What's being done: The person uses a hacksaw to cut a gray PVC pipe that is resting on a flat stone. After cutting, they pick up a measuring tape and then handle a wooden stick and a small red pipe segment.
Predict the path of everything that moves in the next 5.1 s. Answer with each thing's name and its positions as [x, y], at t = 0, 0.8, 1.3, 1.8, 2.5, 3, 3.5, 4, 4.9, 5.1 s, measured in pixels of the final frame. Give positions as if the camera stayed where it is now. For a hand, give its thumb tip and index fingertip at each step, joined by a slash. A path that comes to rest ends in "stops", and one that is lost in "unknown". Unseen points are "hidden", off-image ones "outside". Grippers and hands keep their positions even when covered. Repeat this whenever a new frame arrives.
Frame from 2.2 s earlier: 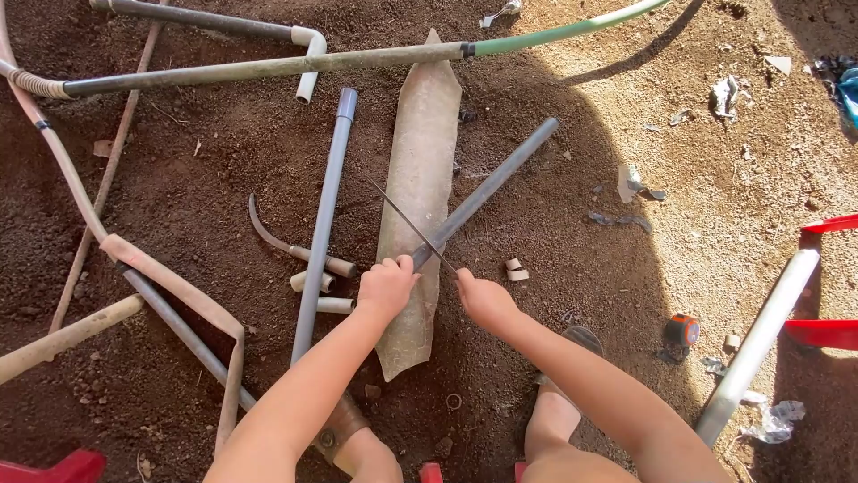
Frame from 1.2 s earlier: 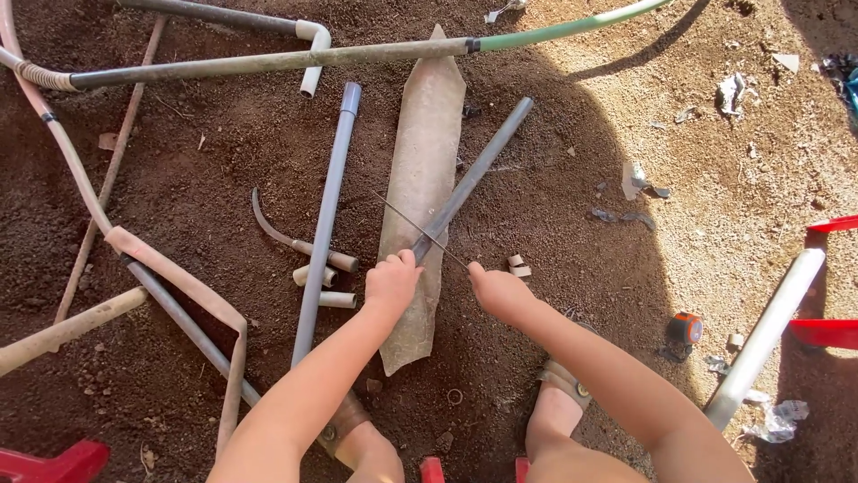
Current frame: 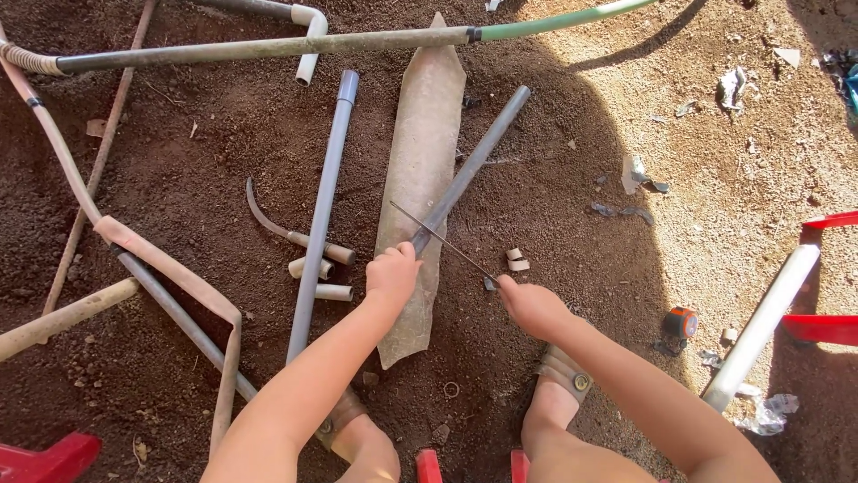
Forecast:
thin hacksaw blade: [444, 241] [430, 230] [458, 248] [467, 257] [470, 257] [454, 248] [429, 231] [435, 234] [448, 241] [471, 255]
right hand: [509, 301]/[508, 298] [504, 299]/[508, 296] [519, 307]/[518, 298] [525, 316]/[528, 309] [528, 313]/[533, 308] [513, 302]/[513, 295] [526, 315]/[530, 313] [515, 294]/[502, 291] [527, 307]/[526, 298] [530, 311]/[535, 307]

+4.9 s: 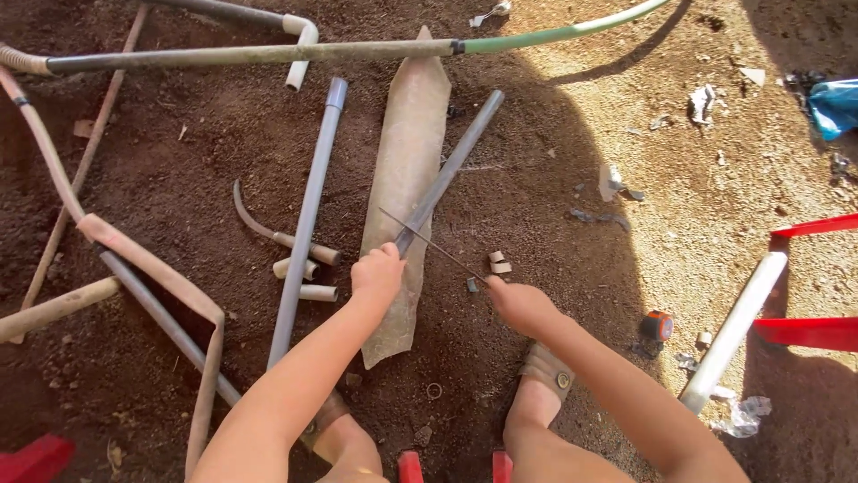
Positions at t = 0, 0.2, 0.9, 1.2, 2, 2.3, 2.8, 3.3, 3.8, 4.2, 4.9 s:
thin hacksaw blade: [433, 244] [455, 258] [452, 255] [417, 235] [446, 256] [429, 246] [460, 267] [444, 254] [423, 240] [448, 259] [434, 246]
right hand: [510, 309]/[509, 301] [512, 313]/[518, 309] [513, 308]/[515, 302] [518, 321]/[516, 311] [511, 317]/[507, 309] [504, 310]/[490, 300] [518, 324]/[519, 320] [503, 310]/[504, 301] [491, 297]/[489, 292] [505, 309]/[504, 302] [502, 296]/[493, 289]

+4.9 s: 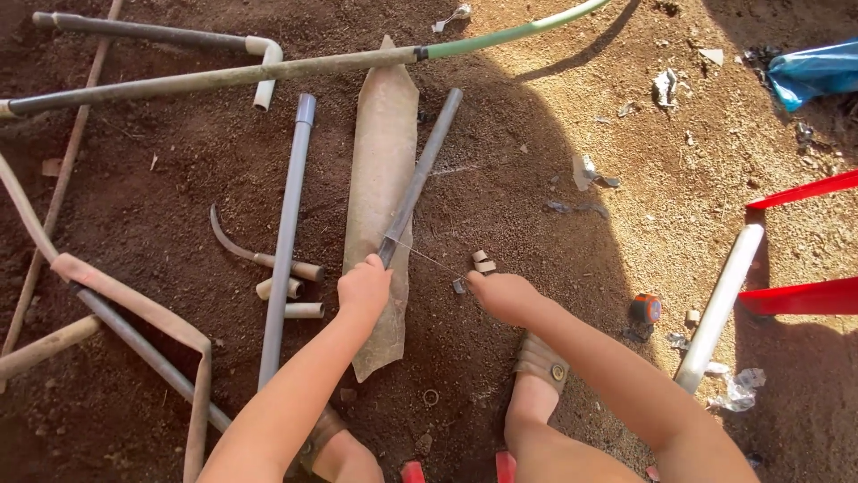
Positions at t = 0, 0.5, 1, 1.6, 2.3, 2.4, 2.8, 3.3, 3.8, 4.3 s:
thin hacksaw blade: [417, 252] [437, 259] [429, 261] [442, 273] [438, 263] [415, 248] [443, 269] [429, 261] [421, 255] [402, 242]
right hand: [490, 295]/[480, 289] [497, 308]/[500, 302] [488, 314]/[485, 306] [494, 326]/[492, 317] [493, 313]/[498, 306] [474, 301]/[472, 293] [501, 319]/[500, 308] [487, 311]/[485, 299] [480, 306]/[478, 298] [472, 302]/[462, 290]

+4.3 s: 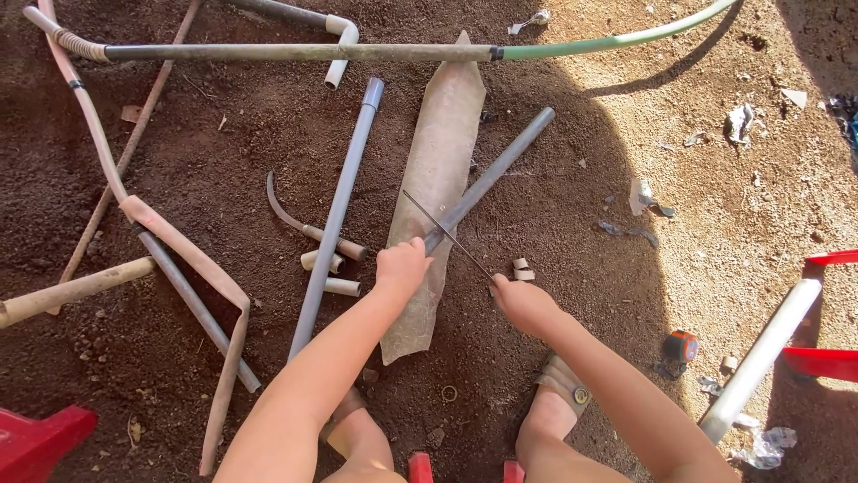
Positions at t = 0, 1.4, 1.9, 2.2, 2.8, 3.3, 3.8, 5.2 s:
thin hacksaw blade: [448, 235] [468, 252] [451, 239] [482, 266] [476, 262] [456, 245] stops
right hand: [508, 306]/[498, 292] [511, 308]/[520, 313] [493, 293]/[503, 301] [522, 319]/[531, 326] [522, 322]/[526, 314] [524, 315]/[509, 299] [525, 315]/[509, 298] [508, 307]/[512, 300]

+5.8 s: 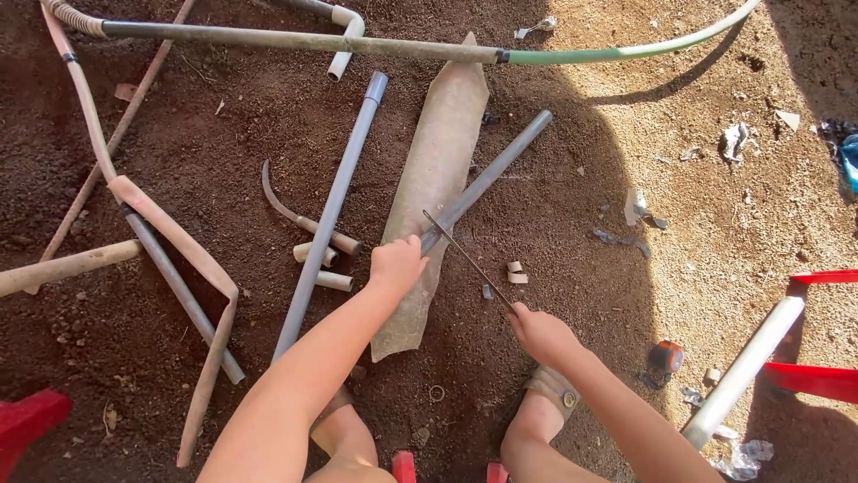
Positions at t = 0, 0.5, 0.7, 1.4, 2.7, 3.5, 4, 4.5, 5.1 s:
thin hacksaw blade: [469, 260] [468, 259] [468, 258] [466, 255] [443, 232] [452, 243] [449, 238] [461, 252] [470, 258]
right hand: [510, 322]/[512, 315] [511, 319]/[512, 313] [510, 319]/[514, 312] [511, 317]/[513, 311] [493, 296]/[492, 285] [496, 301]/[500, 299] [494, 298]/[498, 294] [508, 314]/[510, 309] [513, 315]/[521, 312]

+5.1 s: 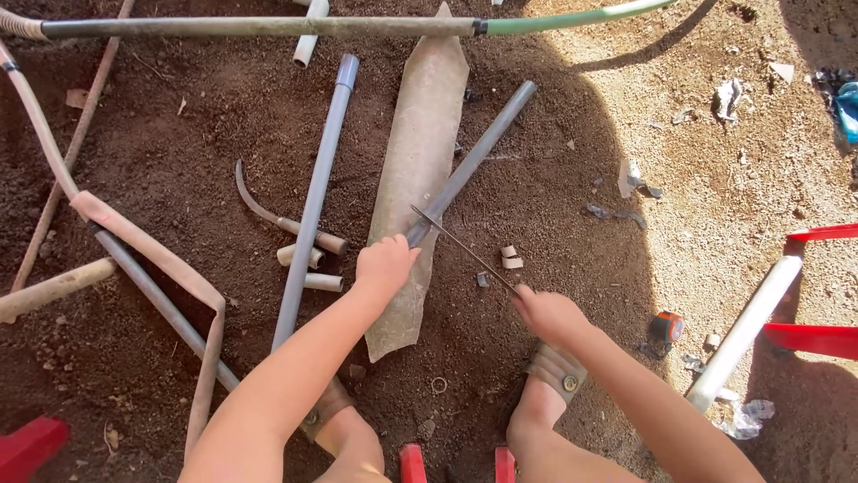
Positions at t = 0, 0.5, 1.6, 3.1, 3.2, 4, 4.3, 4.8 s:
thin hacksaw blade: [464, 248] [474, 258] [425, 195] [436, 212] [424, 202] [427, 203] [445, 222] [439, 213]
dark gray PVC pipe: [469, 162] [471, 164] [466, 136] stops
left hand: [418, 252]/[394, 253] [418, 253]/[396, 252] [407, 221]/[387, 221] [411, 226]/[387, 226] stops
right hand: [512, 305]/[520, 300] [524, 315]/[527, 313] [469, 248]/[474, 244] [488, 272]/[487, 259] [470, 255]/[472, 249] [474, 263]/[475, 252] [493, 284]/[496, 276] [486, 273]/[489, 266]

